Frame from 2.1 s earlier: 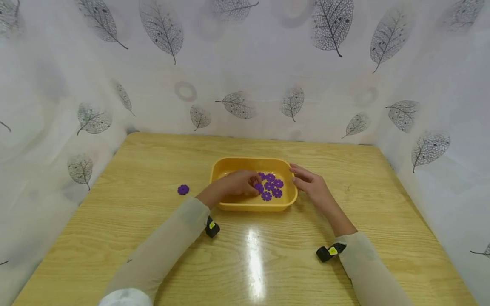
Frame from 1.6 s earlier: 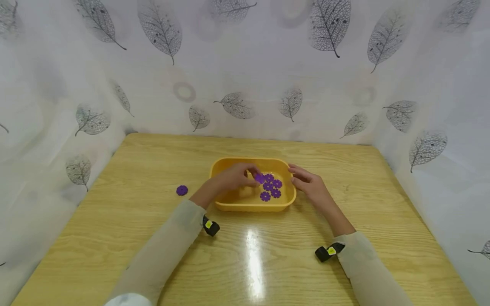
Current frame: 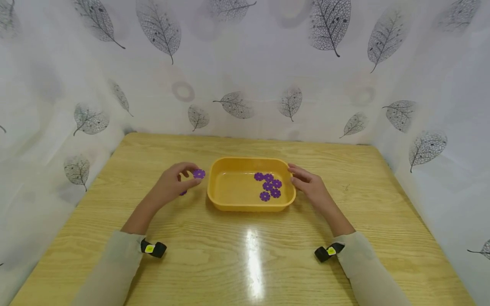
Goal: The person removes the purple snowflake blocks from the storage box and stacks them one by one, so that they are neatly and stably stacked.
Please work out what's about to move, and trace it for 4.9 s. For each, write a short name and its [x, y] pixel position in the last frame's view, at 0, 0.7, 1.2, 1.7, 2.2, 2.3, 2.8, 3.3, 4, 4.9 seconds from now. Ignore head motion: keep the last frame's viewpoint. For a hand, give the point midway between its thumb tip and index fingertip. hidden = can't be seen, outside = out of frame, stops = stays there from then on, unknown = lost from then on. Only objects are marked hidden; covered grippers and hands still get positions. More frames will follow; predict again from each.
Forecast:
purple snowflake block: [199, 174] [180, 182] [181, 187] stops
left hand: [199, 174] [180, 184] [180, 187] [180, 188] [180, 189] [180, 189] [180, 189] [180, 190] [180, 190] [219, 171]

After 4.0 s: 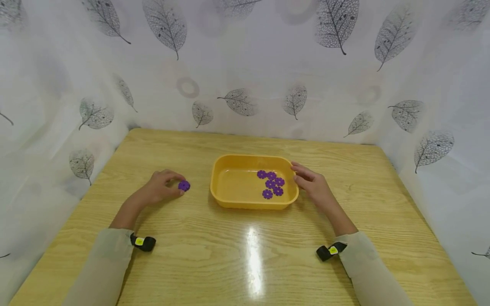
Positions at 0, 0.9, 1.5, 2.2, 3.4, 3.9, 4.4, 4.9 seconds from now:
left hand: [183, 186] [223, 168] [261, 180] [269, 195] [266, 192] stops

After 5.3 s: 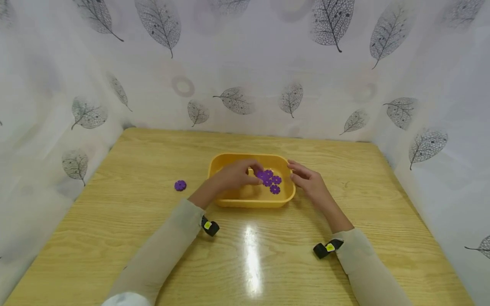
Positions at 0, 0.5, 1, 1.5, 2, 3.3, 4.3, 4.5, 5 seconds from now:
purple snowflake block: [263, 176] [236, 167] [207, 166] [189, 172] [180, 180] [180, 183] stops
left hand: [262, 179] [238, 169] [208, 168] [191, 173] [181, 180] [180, 184] stops

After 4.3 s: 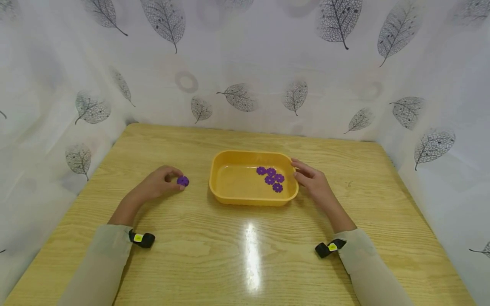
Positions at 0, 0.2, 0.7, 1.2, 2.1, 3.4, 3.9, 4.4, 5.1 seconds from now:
left hand: [183, 182] [183, 182] [183, 182] [182, 182] [198, 169] [265, 164] [263, 172] [260, 175] [261, 178]

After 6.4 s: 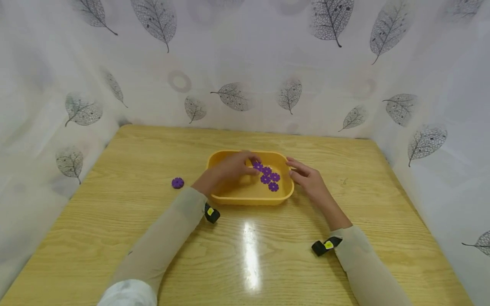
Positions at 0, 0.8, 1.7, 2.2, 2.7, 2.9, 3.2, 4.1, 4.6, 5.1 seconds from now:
purple snowflake block: [257, 166] [229, 159] [188, 169] [177, 174] [177, 178] stops
left hand: [259, 170] [231, 161] [190, 169] [179, 175] [178, 179] stops

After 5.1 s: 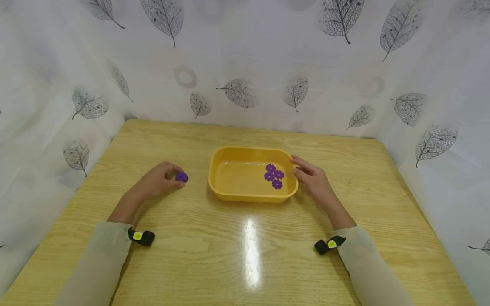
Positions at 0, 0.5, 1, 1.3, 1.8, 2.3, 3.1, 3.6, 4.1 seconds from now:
left hand: [183, 178] [183, 178] [183, 178] [188, 170] [227, 157] [261, 162] [271, 178] stops

